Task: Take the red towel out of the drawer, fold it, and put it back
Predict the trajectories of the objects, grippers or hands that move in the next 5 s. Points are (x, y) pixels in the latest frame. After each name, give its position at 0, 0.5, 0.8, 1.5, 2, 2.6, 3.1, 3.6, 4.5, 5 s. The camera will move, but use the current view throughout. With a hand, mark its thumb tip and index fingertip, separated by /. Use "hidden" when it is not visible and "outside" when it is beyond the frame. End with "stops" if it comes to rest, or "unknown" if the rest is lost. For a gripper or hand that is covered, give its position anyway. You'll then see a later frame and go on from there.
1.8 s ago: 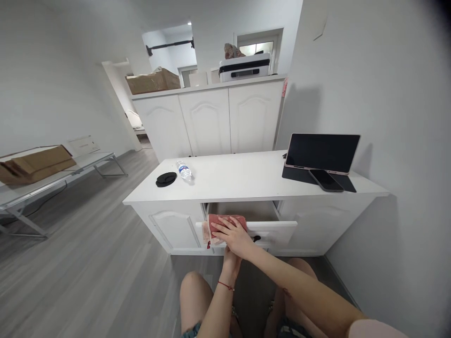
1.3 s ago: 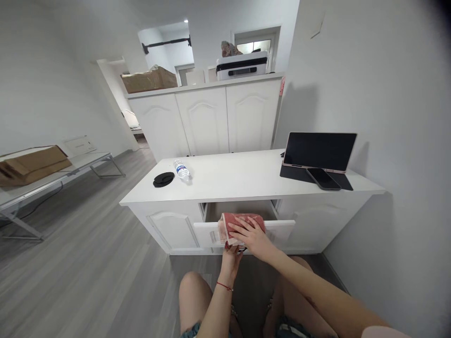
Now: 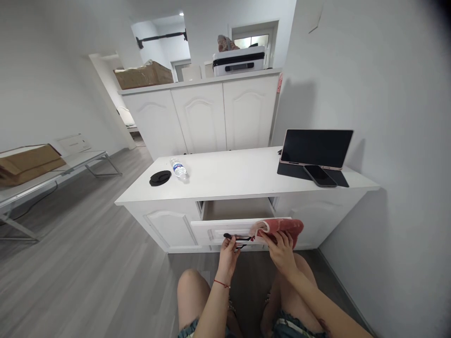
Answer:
red patterned towel: (279, 229) (272, 236) (260, 243) (211, 247) (215, 237) (253, 235) (279, 234) (299, 237) (270, 255) (271, 275)
white drawer with black handle: (241, 231) (241, 231) (240, 231) (242, 231) (242, 231) (240, 227) (240, 230) (240, 228) (236, 208) (237, 209)
left hand: (235, 236)/(232, 241) (235, 236)/(232, 240) (235, 237)/(232, 241) (206, 258)/(204, 260) (221, 260)/(217, 263) (238, 243)/(233, 240) (238, 236)/(235, 239) (237, 233)/(234, 236) (237, 210)/(232, 215) (237, 217)/(233, 220)
right hand: (271, 242)/(260, 233) (264, 245)/(263, 235) (257, 240)/(261, 237) (221, 241)/(224, 240) (226, 232)/(227, 228) (264, 232)/(265, 229) (292, 229)/(288, 230) (310, 236)/(306, 232) (281, 254)/(279, 254) unknown

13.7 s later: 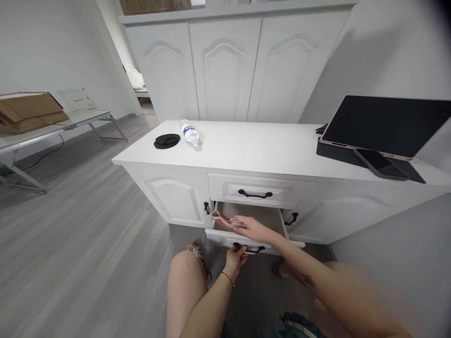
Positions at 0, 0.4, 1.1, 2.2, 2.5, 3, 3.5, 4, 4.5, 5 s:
red patterned towel: (227, 222) (220, 228) (273, 235) (265, 248) (235, 244) (220, 237) (240, 239) (263, 242) (296, 247) (283, 254)
white drawer with black handle: (250, 243) (254, 237) (255, 238) (255, 237) (255, 239) (255, 239) (255, 239) (253, 236) (254, 235) (253, 222)
left hand: (247, 245)/(242, 249) (240, 227)/(245, 225) (248, 239)/(242, 244) (244, 243)/(242, 243) (239, 246)/(238, 242) (205, 247)/(203, 246) (234, 248)/(230, 245) (246, 243)/(246, 241) (248, 240)/(244, 241) (247, 228)/(244, 228)
right hand: (232, 229)/(226, 221) (225, 241)/(215, 240) (279, 253)/(264, 247) (260, 247)/(264, 245) (242, 247)/(246, 247) (229, 238)/(232, 236) (252, 238)/(255, 237) (279, 241)/(283, 241) (311, 254)/(318, 255) (292, 254)/(296, 255)

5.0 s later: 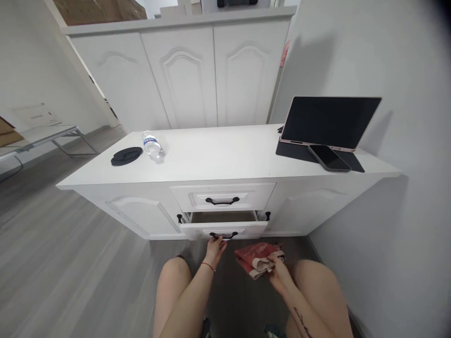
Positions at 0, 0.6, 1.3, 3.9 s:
red patterned towel: (258, 258) (246, 259) (239, 267) hidden
white drawer with black handle: (223, 197) (223, 197) (223, 197) (224, 240)
white drawer with black handle: (223, 231) (224, 220) (222, 220) hidden
left hand: (223, 236)/(219, 237) (223, 224)/(218, 225) (232, 239)/(235, 249) (220, 249)/(212, 251)
right hand: (266, 257)/(269, 256) (251, 256)/(252, 255) (250, 260)/(249, 259) unknown

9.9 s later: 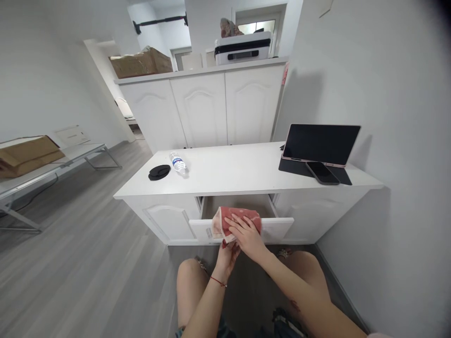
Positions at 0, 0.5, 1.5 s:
red patterned towel: (237, 221) (269, 221) (255, 244)
left hand: (238, 238)/(234, 235) (237, 236)/(232, 237) (236, 242)/(232, 244)
right hand: (234, 233)/(227, 230) (268, 237)/(257, 232) (251, 240)/(251, 236)

